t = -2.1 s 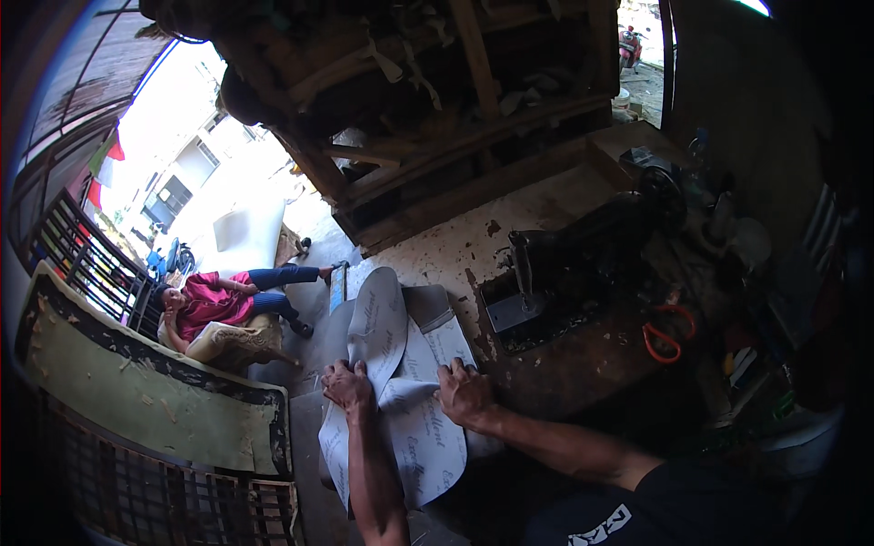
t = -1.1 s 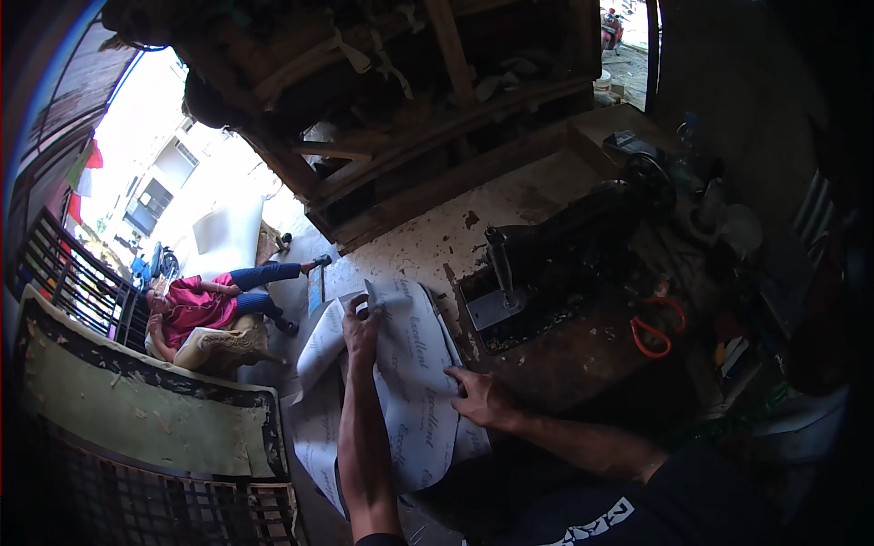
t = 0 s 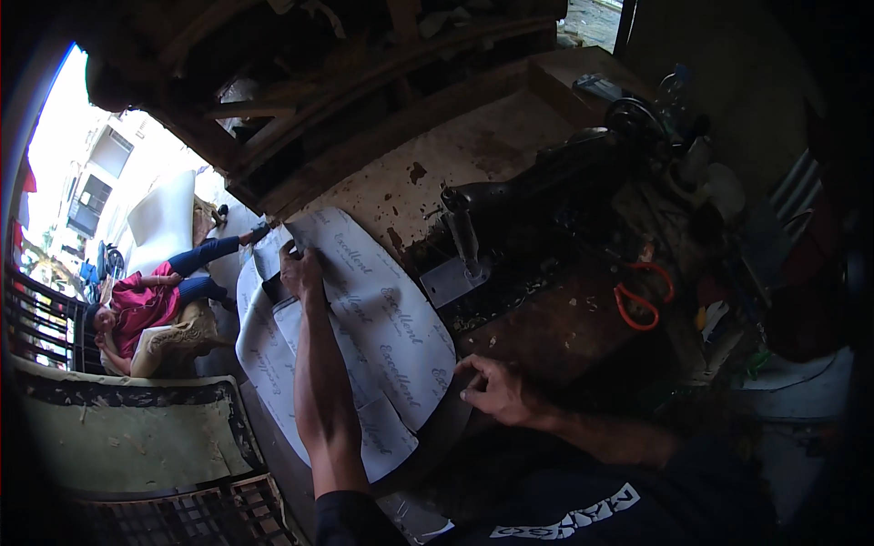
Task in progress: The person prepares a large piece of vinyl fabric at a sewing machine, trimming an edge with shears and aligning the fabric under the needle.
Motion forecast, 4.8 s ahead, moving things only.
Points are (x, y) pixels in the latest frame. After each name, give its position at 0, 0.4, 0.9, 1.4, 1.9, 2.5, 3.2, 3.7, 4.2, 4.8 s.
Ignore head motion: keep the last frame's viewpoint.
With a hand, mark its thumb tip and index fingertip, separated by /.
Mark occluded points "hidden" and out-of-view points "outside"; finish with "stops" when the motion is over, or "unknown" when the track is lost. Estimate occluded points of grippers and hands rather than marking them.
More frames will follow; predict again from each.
left hand: (312, 241)/(295, 236) (313, 243)/(293, 239) (313, 256)/(298, 248) (362, 235)/(356, 222) (356, 234)/(356, 223) (355, 234)/(355, 224) (356, 232)/(355, 224) (406, 340)/(415, 322) (431, 399)/(446, 361) (429, 360)/(444, 322)
right hand: (462, 381)/(458, 357) (455, 388)/(437, 376) (468, 419)/(458, 409) (472, 421)/(461, 409) (473, 426)/(459, 413) (472, 426)/(461, 412) (469, 425)/(468, 412) (469, 424)/(467, 411) (466, 423)/(465, 411) (468, 415)/(459, 395)

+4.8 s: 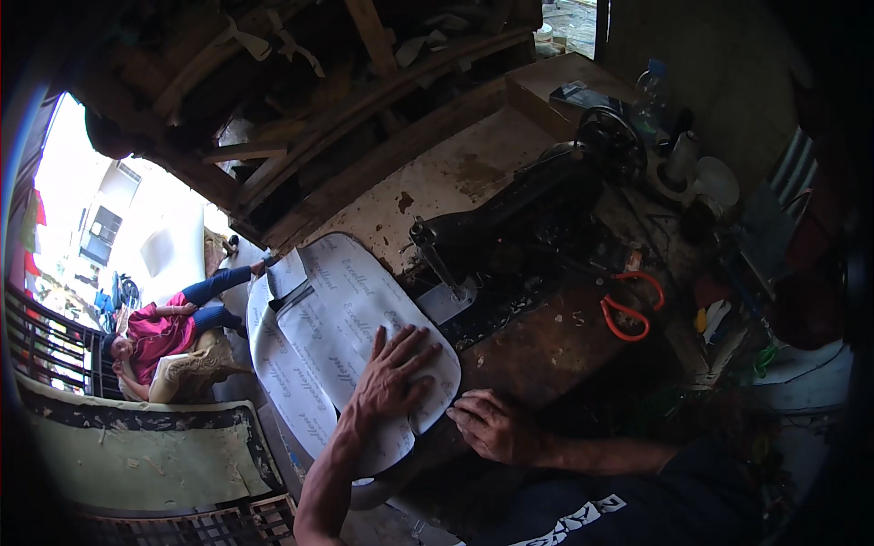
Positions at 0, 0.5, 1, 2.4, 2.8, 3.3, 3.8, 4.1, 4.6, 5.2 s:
white printed vinyl fabric piece: (350, 355) (368, 327) (374, 310) (374, 306) (379, 302) (371, 302) (373, 300) (373, 305) stops
left hand: (424, 380)/(436, 343) (448, 377)/(464, 339) (452, 364)/(469, 326) (471, 353)/(469, 310) (473, 351)/(476, 310) (467, 355)/(464, 321) (465, 355)/(463, 321) (465, 356)/(466, 319) (470, 353)/(474, 314) unknown
right hand: (463, 431)/(453, 412) (466, 436)/(452, 418) (469, 413)/(461, 399) (491, 346)/(493, 338) (586, 121)/(585, 117) (551, 247)/(548, 238) (577, 215)/(573, 207) (567, 223)/(562, 215) (437, 250)/(425, 237) (418, 254)/(410, 243)

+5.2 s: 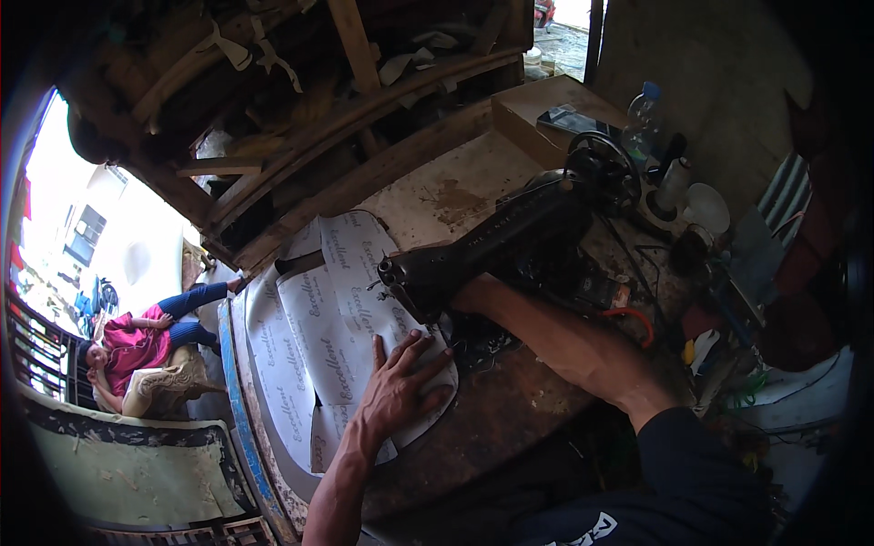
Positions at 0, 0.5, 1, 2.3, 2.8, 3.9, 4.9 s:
right hand: (395, 283)/(387, 270) (556, 167)/(552, 160) (619, 133)/(621, 149) (449, 346)/(443, 336) (442, 315)/(441, 309) (475, 315)/(472, 296) (428, 285)/(422, 276)

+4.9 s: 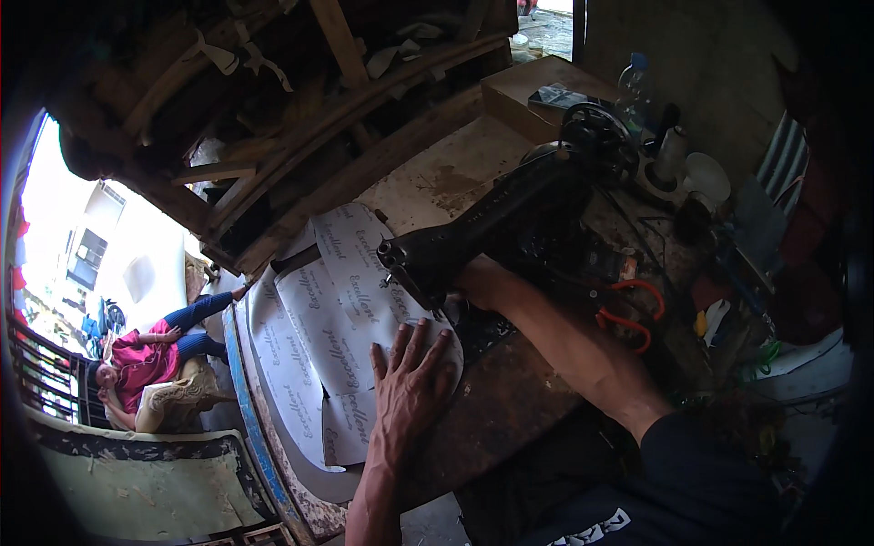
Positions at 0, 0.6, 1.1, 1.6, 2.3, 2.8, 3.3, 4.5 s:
right hand: (426, 275)/(419, 267) (409, 266)/(394, 255) (563, 100)/(570, 100) (570, 101)/(576, 103) (592, 108)/(600, 107) (554, 102)/(566, 106) (615, 122)/(614, 113) (418, 260)/(414, 240)

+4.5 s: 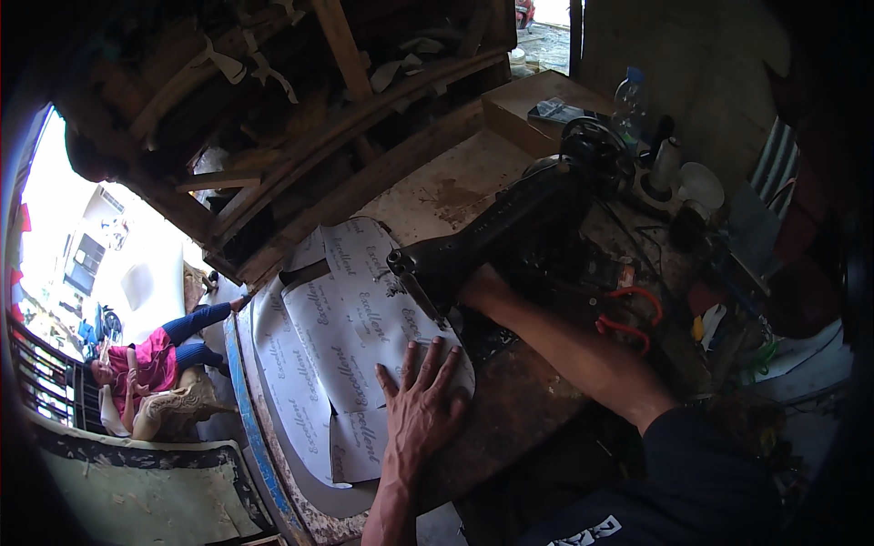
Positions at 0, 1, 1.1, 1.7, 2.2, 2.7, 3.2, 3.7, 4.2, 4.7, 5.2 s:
white printed vinyl fabric piece: (354, 348) (348, 355) (348, 353) (344, 358) (333, 367) (336, 371) (349, 390) stops
left hand: (454, 394)/(449, 347) (448, 376)/(436, 346) (447, 374)/(433, 343) (443, 361)/(423, 332) (439, 348)/(415, 325) (319, 414)/(297, 394) (416, 420)/(426, 391) (430, 420)/(446, 405) (434, 416)/(448, 401) (431, 406)/(443, 393) (432, 396)/(446, 382)
right hand: (419, 275)/(414, 256) (495, 368)/(489, 348) (496, 367)/(489, 350) (494, 370)/(485, 356) (491, 366)/(482, 353) (487, 375)/(481, 362) (479, 417)/(470, 402) (475, 469)/(459, 451) (476, 471)/(459, 453) (472, 471)/(457, 454) (471, 477)/(459, 461)

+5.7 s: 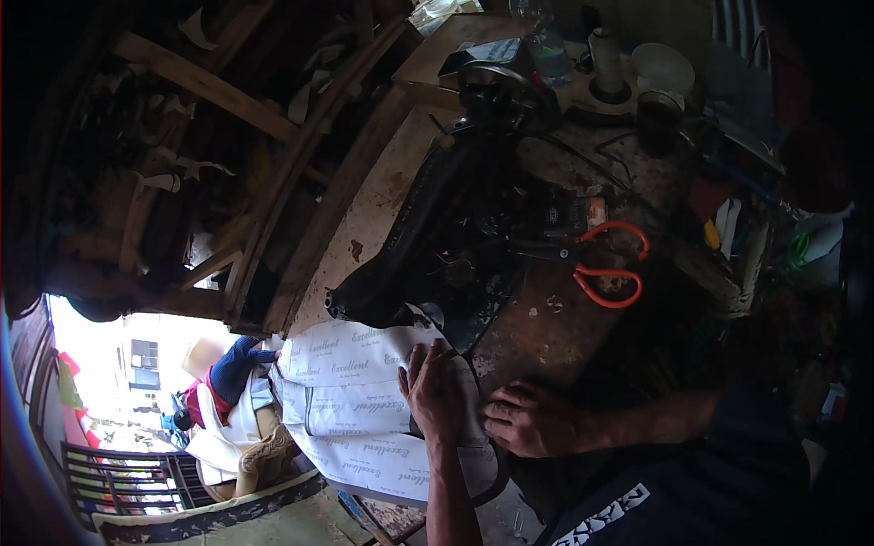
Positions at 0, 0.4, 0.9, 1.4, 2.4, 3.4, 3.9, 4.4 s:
left hand: (448, 363)/(451, 348) (448, 355)/(447, 340) (449, 375)/(432, 354) (445, 362)/(439, 351) (462, 373)/(447, 350) (464, 372)/(450, 346) (467, 374)/(452, 346) (463, 367)/(450, 341)
right hand: (499, 435)/(494, 423) (500, 424)/(498, 413) (504, 421)/(496, 408) (506, 420)/(496, 408) (508, 418)/(498, 407) (508, 426)/(494, 412) (512, 429)/(496, 414) (506, 425)/(498, 413)

